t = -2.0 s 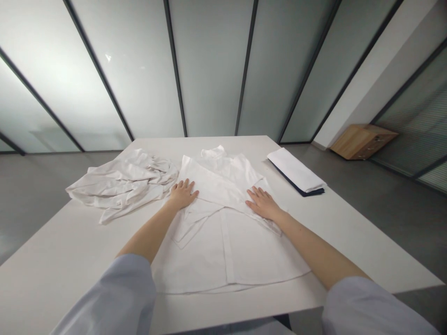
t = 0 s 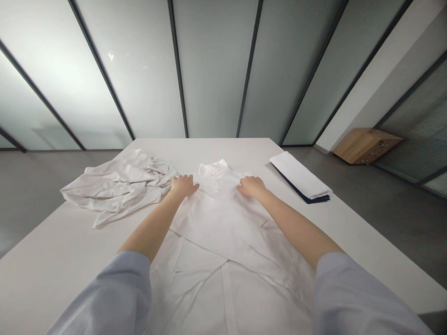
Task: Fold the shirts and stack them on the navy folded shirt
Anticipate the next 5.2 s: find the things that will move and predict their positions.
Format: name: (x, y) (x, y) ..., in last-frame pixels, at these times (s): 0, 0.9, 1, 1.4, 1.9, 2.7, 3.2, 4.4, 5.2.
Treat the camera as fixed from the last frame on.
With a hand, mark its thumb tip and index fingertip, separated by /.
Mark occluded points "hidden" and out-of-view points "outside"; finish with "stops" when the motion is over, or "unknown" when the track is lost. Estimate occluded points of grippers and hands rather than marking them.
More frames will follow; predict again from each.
white button-up shirt: (222, 256) (223, 261) (222, 261) (222, 255) (221, 256) (220, 234) (222, 214) (219, 187) (220, 187)
left hand: (198, 185)/(193, 180) (199, 179)/(198, 172) (200, 179)/(201, 175) (195, 187)/(203, 186) (212, 190)/(204, 179) (219, 189)/(211, 179) (223, 203)/(215, 191) (209, 199)/(205, 190) unknown
right hand: (237, 187)/(239, 184) (229, 177)/(225, 174) (228, 177)/(225, 175) (234, 182)/(229, 182) (219, 190)/(223, 180) (219, 197)/(226, 186) (224, 187)/(229, 178) (233, 198)/(232, 193) (226, 215)/(226, 207)

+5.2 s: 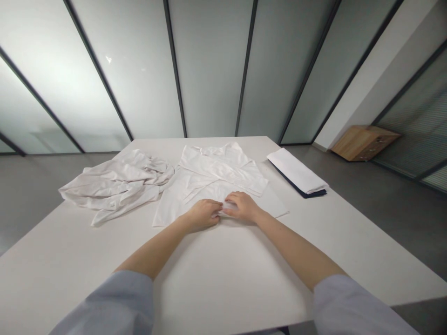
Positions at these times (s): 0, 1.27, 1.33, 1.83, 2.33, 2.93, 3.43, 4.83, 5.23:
white button-up shirt: (218, 184) (217, 189) (219, 188) (215, 195) (221, 200) (219, 197) (218, 196) (217, 184) (217, 184)
right hand: (224, 211)/(224, 204) (278, 187)/(272, 190) (274, 179)/(269, 181) (258, 190)/(256, 189) (271, 175)/(267, 177) (254, 155)/(255, 151) unknown

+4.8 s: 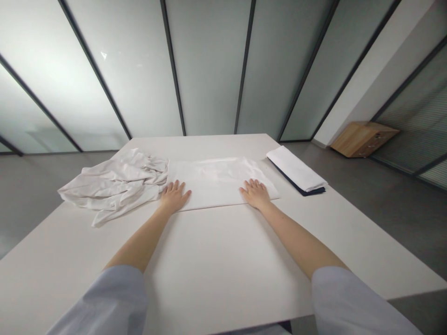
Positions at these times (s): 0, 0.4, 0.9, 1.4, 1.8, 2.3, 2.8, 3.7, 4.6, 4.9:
white button-up shirt: (217, 183) (217, 183) (211, 178) (220, 195) (221, 196) (221, 200) (219, 201) (218, 195) (216, 178) (216, 177)
left hand: (191, 192)/(185, 184) (193, 197)/(194, 188) (208, 198)/(202, 193) (222, 201)/(220, 201) (199, 184)/(194, 184) (195, 180)/(188, 174) (198, 189)/(197, 178) (191, 170)/(187, 172) (188, 197)/(195, 188) (187, 193)/(184, 183)
right hand: (241, 188)/(246, 182) (252, 185)/(255, 179) (228, 188)/(231, 181) (241, 185)/(245, 182) (244, 184)/(247, 182) (246, 183)/(246, 177) (245, 188)/(240, 178) (254, 166)/(251, 165) (247, 194)/(240, 186) (246, 194)/(239, 188)

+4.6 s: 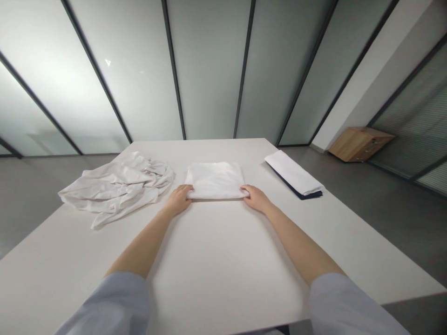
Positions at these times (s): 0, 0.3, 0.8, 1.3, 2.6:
left hand: (188, 201)/(194, 191) (186, 196)/(184, 187) (184, 190)/(183, 186) (184, 184)/(182, 191) (183, 187)/(184, 188)

